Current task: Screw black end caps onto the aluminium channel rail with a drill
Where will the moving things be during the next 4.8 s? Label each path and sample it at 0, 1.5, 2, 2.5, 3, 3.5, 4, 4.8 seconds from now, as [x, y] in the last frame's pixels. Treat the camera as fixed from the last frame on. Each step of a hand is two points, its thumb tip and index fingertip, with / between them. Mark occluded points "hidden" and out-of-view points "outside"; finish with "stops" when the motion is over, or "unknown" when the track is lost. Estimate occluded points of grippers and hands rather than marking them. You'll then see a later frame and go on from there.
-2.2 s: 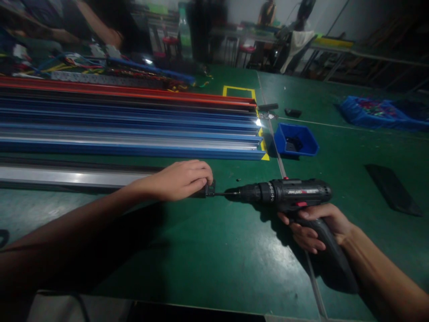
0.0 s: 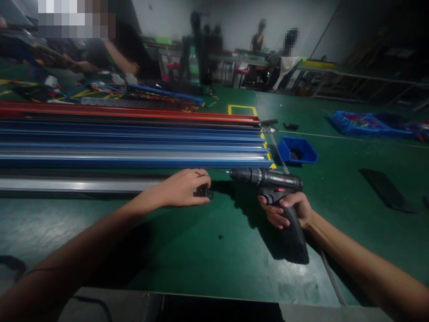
black cordless drill: [275, 185] [280, 192] stops
small black screw: [221, 237] hidden hidden [202, 178] [204, 178] [204, 177] hidden hidden
left hand: [208, 200]/[207, 190] [192, 164]/[192, 163] [201, 171]/[201, 169] [202, 174]/[201, 172] [202, 175]/[200, 174] [202, 174]/[199, 173] [206, 183]/[202, 178] [203, 174]/[204, 170]
right hand: [283, 204]/[264, 201] [286, 205]/[271, 212] stops

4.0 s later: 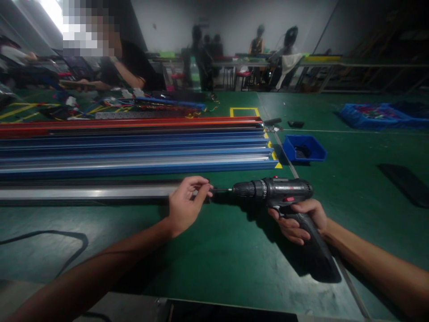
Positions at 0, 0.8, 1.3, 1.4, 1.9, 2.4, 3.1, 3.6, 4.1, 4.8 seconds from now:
small black screw: hidden hidden hidden hidden hidden [208, 183] [209, 183] [209, 184] [211, 184] [217, 186]
left hand: [209, 186]/[205, 181] [206, 177]/[206, 173] [209, 179]/[208, 176] [210, 180]/[207, 176] [208, 176]/[205, 177] [208, 176]/[207, 179] [210, 179]/[208, 179] [210, 181]/[207, 180] [210, 183]/[209, 181] [212, 187]/[211, 176]

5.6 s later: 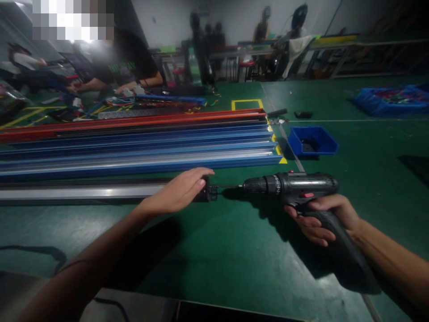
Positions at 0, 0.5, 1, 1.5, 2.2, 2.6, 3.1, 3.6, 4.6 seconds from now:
black cordless drill: [302, 190] [302, 192] [299, 191] [297, 191] [296, 192] [296, 192] [296, 193] [297, 195] [293, 196]
small black screw: [216, 187] [216, 199] stops
left hand: [203, 181]/[212, 174] [208, 190]/[214, 187] [209, 189]/[214, 186] [210, 189]/[216, 186] [210, 189]/[216, 186] [210, 189]/[217, 186] [210, 189]/[216, 185] [211, 188]/[214, 186] [212, 187]/[213, 187]
right hand: [309, 204]/[293, 212] [310, 211]/[294, 219] [306, 209]/[291, 216] [304, 210]/[289, 217] [303, 211]/[288, 217] [304, 210]/[288, 216] [303, 213]/[287, 219] [303, 216]/[286, 220] [304, 216]/[282, 222]

